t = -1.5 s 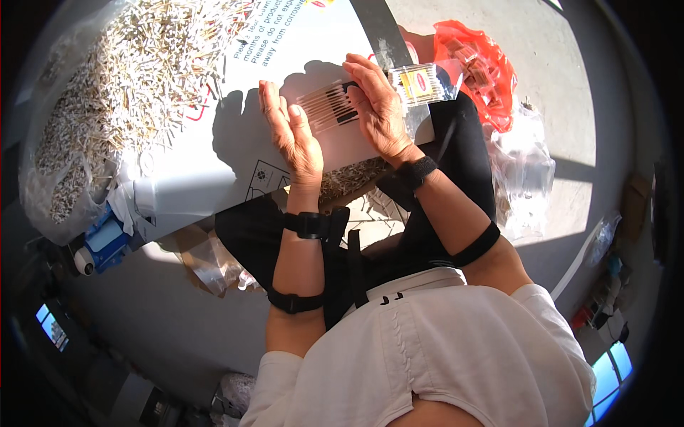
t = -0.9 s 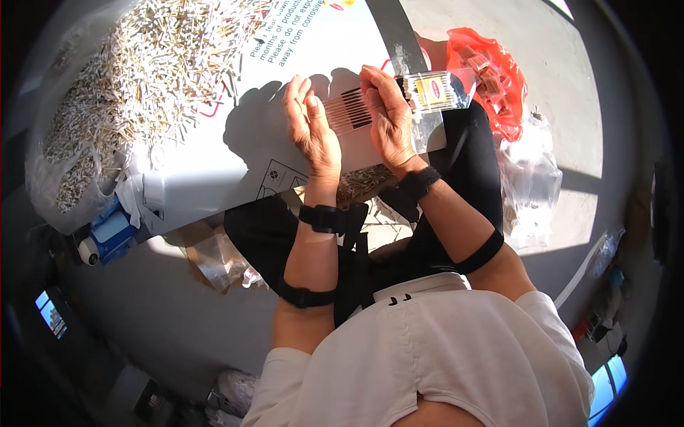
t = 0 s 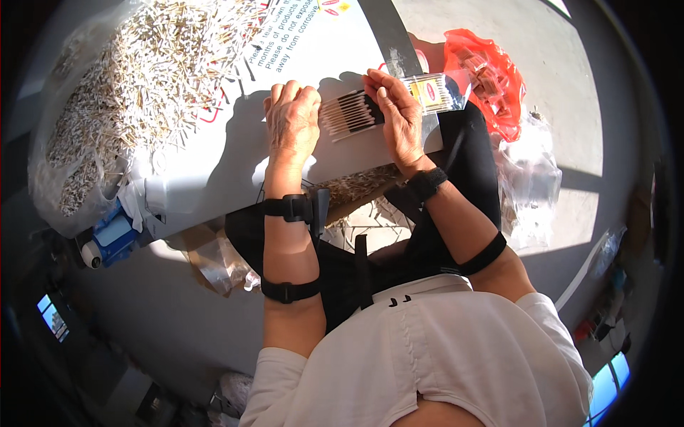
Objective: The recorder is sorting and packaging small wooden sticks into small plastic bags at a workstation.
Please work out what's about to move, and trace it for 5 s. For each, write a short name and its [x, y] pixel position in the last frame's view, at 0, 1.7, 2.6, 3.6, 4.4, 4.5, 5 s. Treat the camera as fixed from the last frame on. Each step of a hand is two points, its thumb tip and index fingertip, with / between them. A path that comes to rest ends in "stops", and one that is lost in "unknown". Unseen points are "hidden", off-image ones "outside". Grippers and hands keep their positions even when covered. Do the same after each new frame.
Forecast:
left hand: [309, 105]/[313, 101] [313, 104]/[293, 79] [374, 141]/[336, 96] [373, 136]/[335, 95] unknown
right hand: [379, 89]/[370, 72] [361, 94]/[355, 72] [377, 120]/[377, 117] [374, 119]/[371, 115] [373, 112]/[368, 104] [372, 111]/[367, 102] [367, 118]/[363, 96]

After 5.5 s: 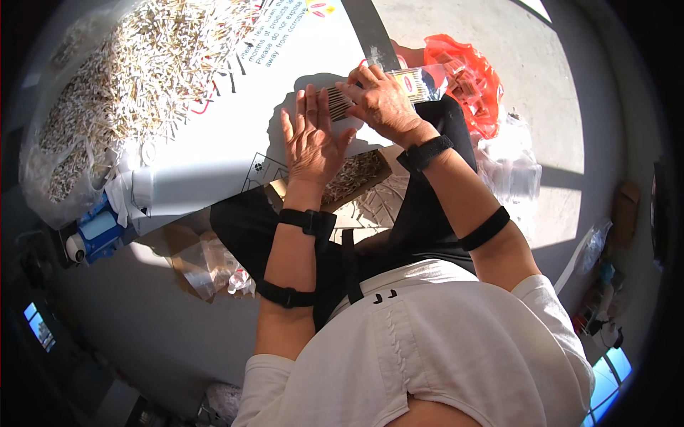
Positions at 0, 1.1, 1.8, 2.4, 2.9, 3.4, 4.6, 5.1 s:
bunch of wooden cotton swabs: [333, 104] [335, 103] [333, 102] [372, 92] [375, 93] [393, 89] hidden hidden
left hand: [355, 129]/[320, 90] [349, 129]/[319, 90] [354, 125]/[322, 88] [386, 115]/[366, 75] [351, 76]/[334, 56] [369, 71]/[355, 54] [267, 95]/[253, 91] [282, 113]/[272, 107]
right hand: [351, 111]/[340, 84] [349, 119]/[340, 84] [391, 99]/[396, 63] [392, 94]/[397, 62] [412, 67]/[401, 59] [417, 69]/[406, 61] [309, 86]/[317, 69] [313, 47]/[322, 45]

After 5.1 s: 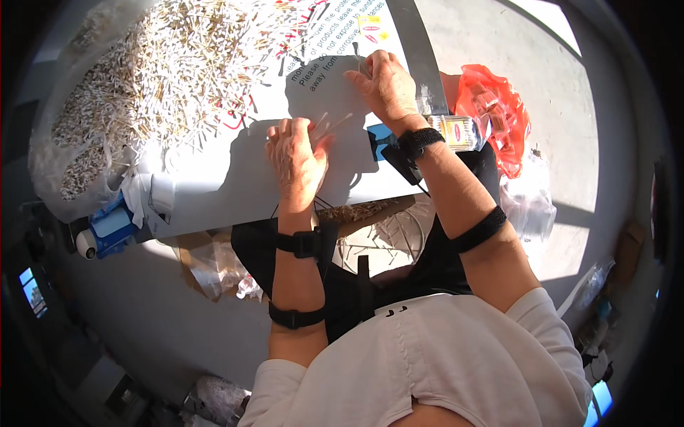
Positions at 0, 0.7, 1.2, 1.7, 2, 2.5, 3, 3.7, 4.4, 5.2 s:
left hand: [319, 138]/[310, 131] [258, 112]/[239, 104] [303, 121]/[299, 117] [299, 144]/[289, 127] [290, 140]/[289, 134] [294, 138]/[296, 133] [322, 125]/[316, 111] [304, 133]/[308, 123] [296, 120]/[302, 104] [296, 112]/[295, 109]
right hand: [359, 73]/[368, 70] [356, 157]/[359, 132] [363, 159]/[367, 148] [347, 120]/[346, 113] [369, 111]/[368, 107] [389, 142]/[393, 141] [348, 131]/[362, 111] [369, 131]/[371, 128] [372, 154]/[375, 137] [364, 104]/[365, 97]

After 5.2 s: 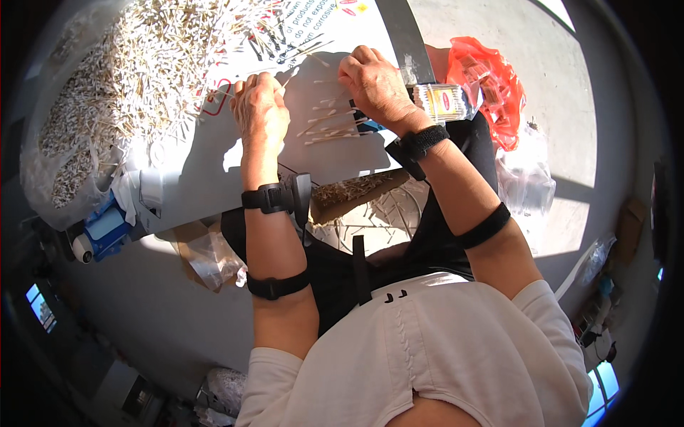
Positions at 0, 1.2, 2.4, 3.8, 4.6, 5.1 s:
bunch of wooden cotton swabs: [330, 126] [332, 119] [345, 110] [346, 108] [350, 107] [343, 114]
left hand: [277, 92]/[277, 89] [296, 126]/[300, 120] [347, 120]/[311, 82] [339, 148]/[343, 147] [343, 127]/[336, 112] [321, 92]/[307, 71]
right hand: [347, 78]/[348, 71] [353, 118]/[355, 114] [378, 96]/[370, 73] [383, 83]/[370, 69] [381, 76]/[367, 61] [357, 85]/[355, 68]

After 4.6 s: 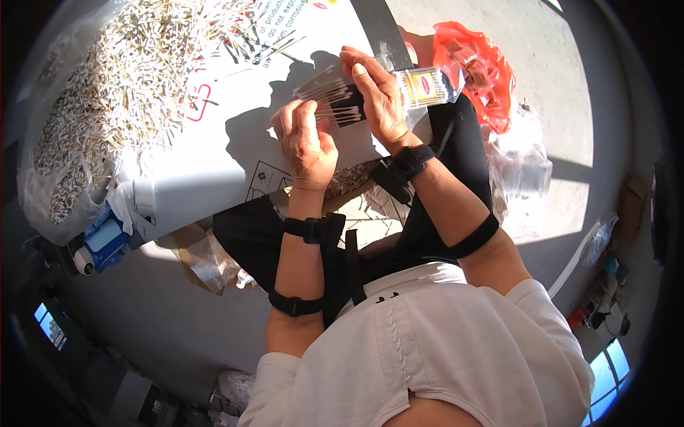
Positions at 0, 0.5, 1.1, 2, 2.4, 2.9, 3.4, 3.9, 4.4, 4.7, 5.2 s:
left hand: [322, 121]/[314, 106] [294, 88]/[282, 69] [330, 116]/[300, 83] [322, 101]/[302, 72] [364, 141]/[336, 95] [311, 136]/[313, 119] [305, 127]/[311, 119] [290, 102]/[272, 80] [313, 110]/[280, 79] [333, 128]/[318, 85] [326, 120]/[324, 91]
right hand: [355, 66]/[341, 52] [331, 77]/[329, 61] [332, 70]/[322, 54] [362, 74]/[348, 59] [363, 77]/[349, 63] [351, 120]/[351, 114] [352, 114]/[351, 111] [348, 88]/[343, 63] [347, 79]/[339, 60] [353, 76]/[342, 58] [359, 78]/[348, 61]

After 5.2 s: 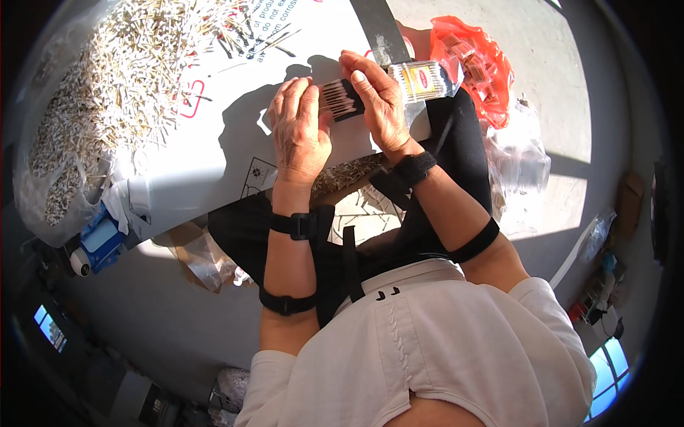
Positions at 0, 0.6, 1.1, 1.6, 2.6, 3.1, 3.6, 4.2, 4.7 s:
left hand: [322, 115]/[320, 85] [300, 86]/[304, 83] [362, 126]/[321, 79] [366, 140]/[334, 87] [283, 101]/[257, 77] [363, 132]/[319, 81] [362, 127]/[324, 79] stops
right hand: [355, 72]/[344, 55] [358, 73]/[347, 63] [361, 72]/[346, 62] [363, 72]/[349, 58] [355, 68]/[343, 51] [369, 100]/[368, 93] [359, 107]/[356, 104] [358, 104]/[351, 99] [355, 101]/[351, 92]

